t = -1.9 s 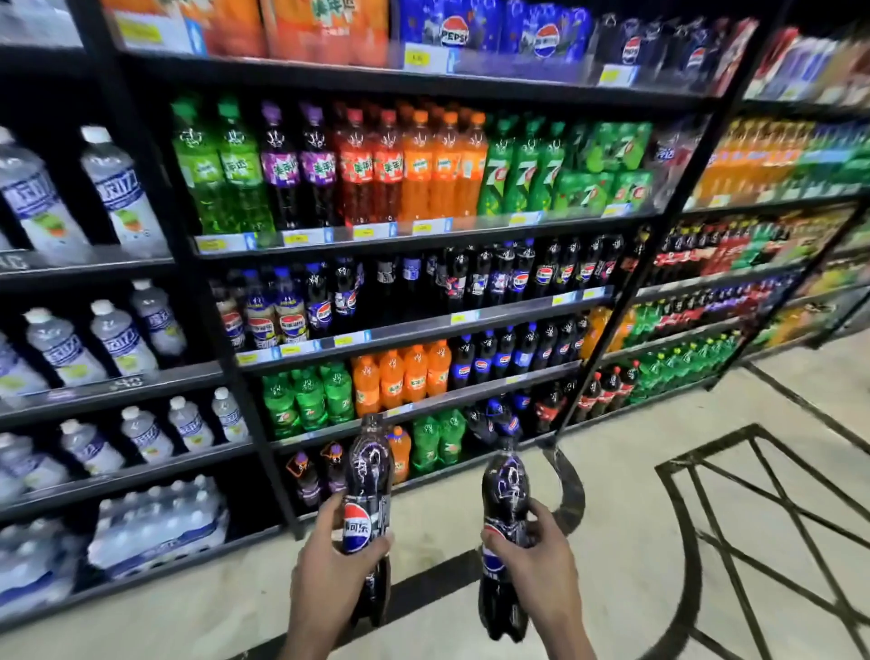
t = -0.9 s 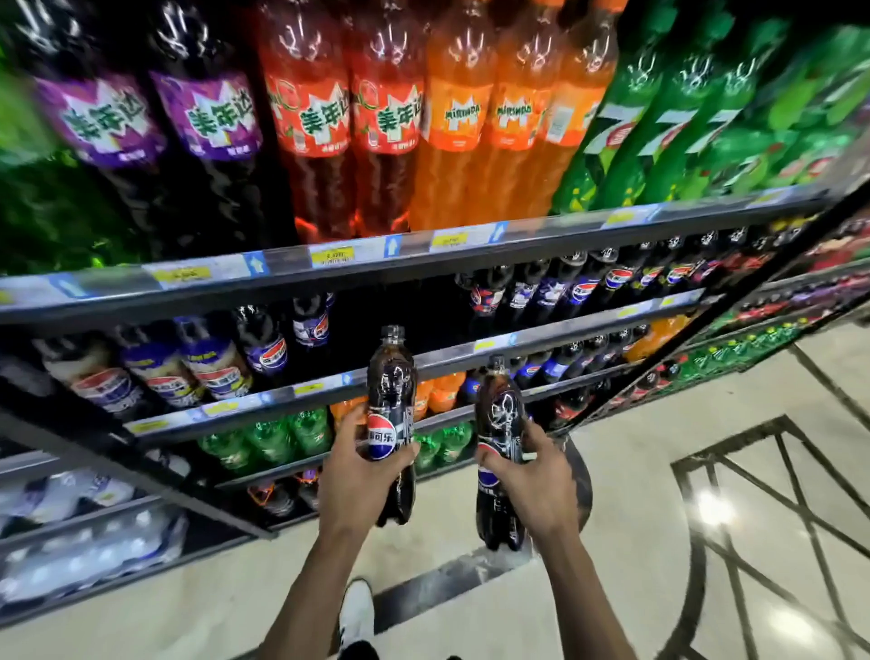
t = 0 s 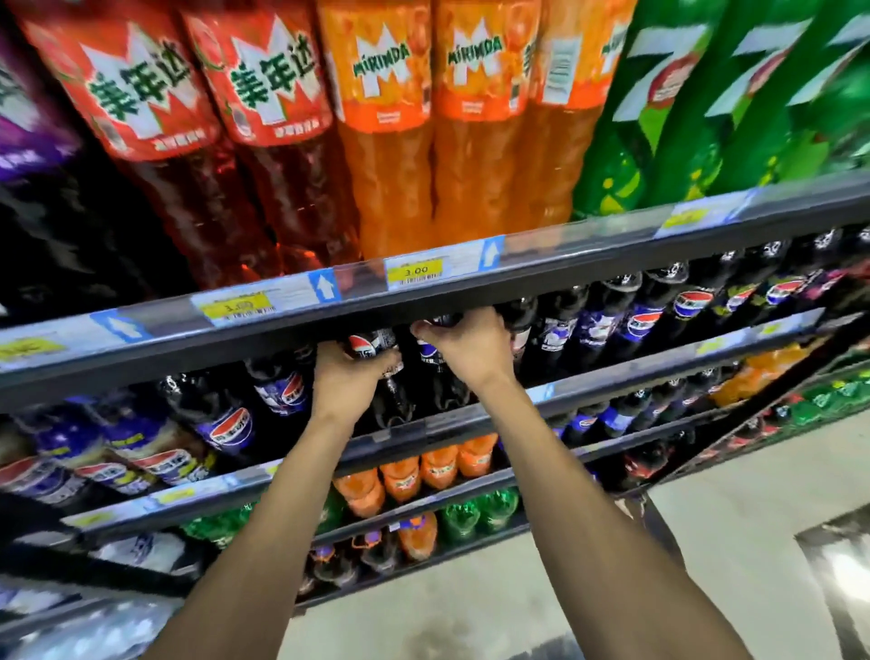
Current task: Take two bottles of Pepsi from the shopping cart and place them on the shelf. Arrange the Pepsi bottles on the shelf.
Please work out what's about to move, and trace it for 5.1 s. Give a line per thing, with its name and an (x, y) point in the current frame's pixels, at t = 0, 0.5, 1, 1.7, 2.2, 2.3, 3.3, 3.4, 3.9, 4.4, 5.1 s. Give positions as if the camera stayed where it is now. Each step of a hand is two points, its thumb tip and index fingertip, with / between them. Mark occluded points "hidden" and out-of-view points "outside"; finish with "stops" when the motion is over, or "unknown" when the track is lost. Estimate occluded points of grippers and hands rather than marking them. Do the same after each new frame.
small black-label Pepsi bottle: (378, 365) (379, 342) (376, 331) (383, 328) stops
small black-label Pepsi bottle: (439, 357) (434, 327) (425, 315) (431, 315) (431, 317) (432, 316) (434, 324) stops
left hand: (401, 356)/(374, 339) (410, 350)/(369, 314) (408, 352)/(368, 314) (415, 338)/(364, 305) (411, 337)/(356, 308) (407, 345)/(360, 312) outside outside outside outside (776, 560)/(765, 504)
right hand: (409, 325)/(438, 329) (410, 327)/(443, 305) (414, 336)/(447, 295) (421, 333)/(455, 291) (422, 333)/(457, 292) (420, 335)/(456, 293) outside outside outside outside outside

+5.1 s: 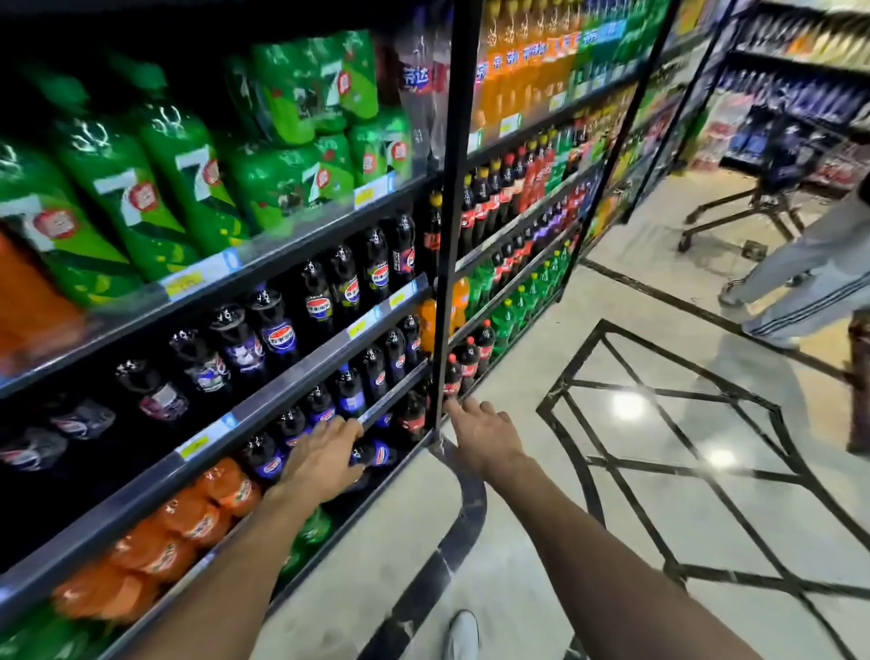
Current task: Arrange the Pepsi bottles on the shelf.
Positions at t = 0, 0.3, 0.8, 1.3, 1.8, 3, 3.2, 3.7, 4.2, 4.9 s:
large Pepsi bottle with blue cap and handle: (372, 453) (372, 453) (372, 453) (372, 453) (372, 453) (379, 442) (381, 440) (392, 432) stops
large Pepsi bottle with black cap and label: (345, 479) (345, 479) (345, 479) (345, 479) (345, 479) (345, 479) (345, 479) (345, 479) (345, 479) (327, 484)
left hand: (366, 463)/(360, 430) (367, 451)/(359, 428) (359, 493)/(357, 475) (364, 483)/(361, 470) (354, 473)/(344, 461) (369, 436)/(370, 429) (374, 432)/(376, 427) (391, 419)/(388, 411) (389, 418)/(383, 408) (327, 477)/(310, 463)
right hand: (450, 442)/(451, 406) (446, 426)/(441, 395) (429, 468)/(428, 443) (401, 481)/(399, 465) (398, 474)/(396, 457) (378, 460)/(389, 433) (379, 458)/(391, 432) (384, 447)/(399, 426) (385, 448)/(398, 429) (348, 493)/(343, 458)

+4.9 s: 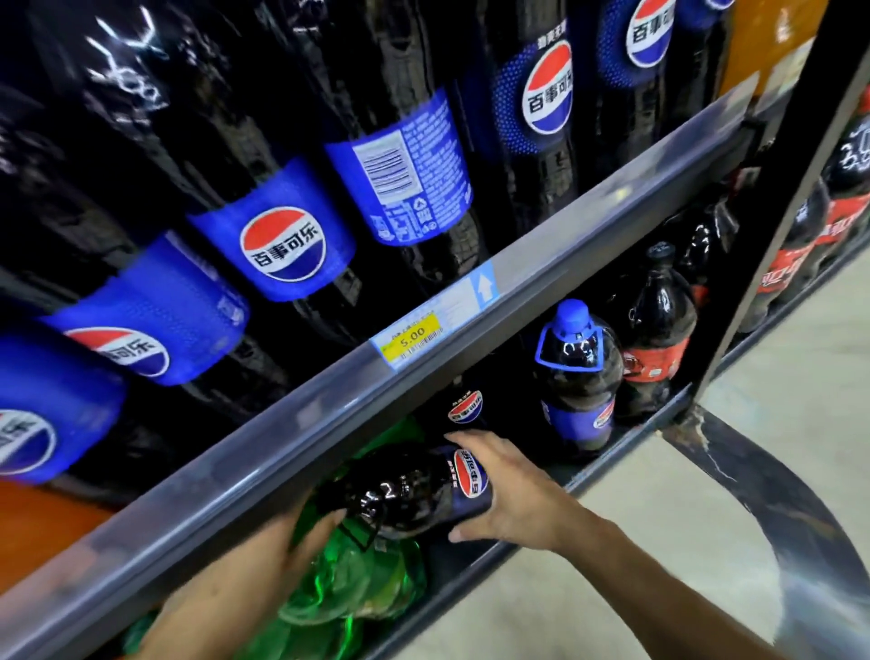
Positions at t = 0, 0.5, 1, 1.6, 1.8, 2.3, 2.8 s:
large Pepsi bottle with black cap and label: (415, 489) hidden hidden (503, 432) stops

